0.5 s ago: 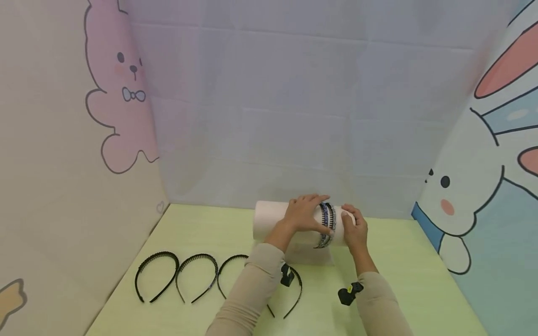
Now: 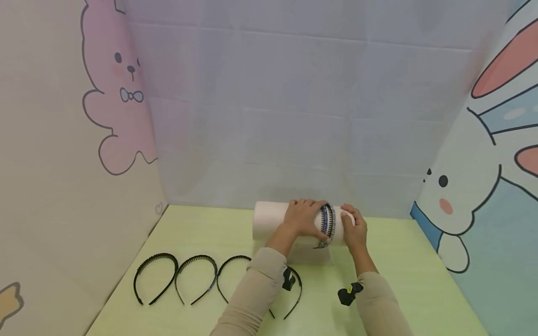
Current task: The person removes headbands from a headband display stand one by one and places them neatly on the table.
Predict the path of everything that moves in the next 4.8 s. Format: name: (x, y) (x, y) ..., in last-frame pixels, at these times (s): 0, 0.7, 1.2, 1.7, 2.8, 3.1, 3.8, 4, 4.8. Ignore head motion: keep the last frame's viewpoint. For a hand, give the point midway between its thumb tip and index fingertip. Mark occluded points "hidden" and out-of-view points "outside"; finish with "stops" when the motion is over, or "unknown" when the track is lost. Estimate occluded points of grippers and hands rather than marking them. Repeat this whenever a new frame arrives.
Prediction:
black headband with blue beads: (324, 223) (321, 223) (316, 223) (314, 223) (298, 222) (296, 222) (293, 222) (291, 222) (285, 221)
left hand: (326, 219) (324, 219) (319, 220) (316, 220) (301, 220) unknown

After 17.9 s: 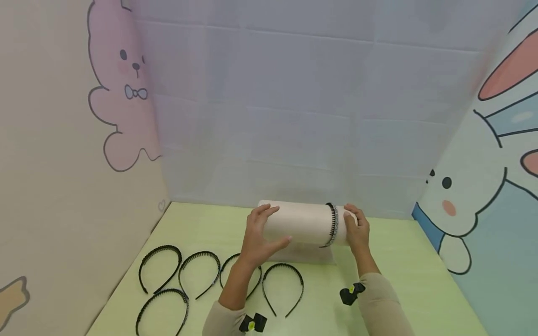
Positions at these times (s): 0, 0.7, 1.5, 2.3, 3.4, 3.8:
left hand: (284, 223) (307, 213) (328, 212) (333, 211) (336, 218) (336, 219)

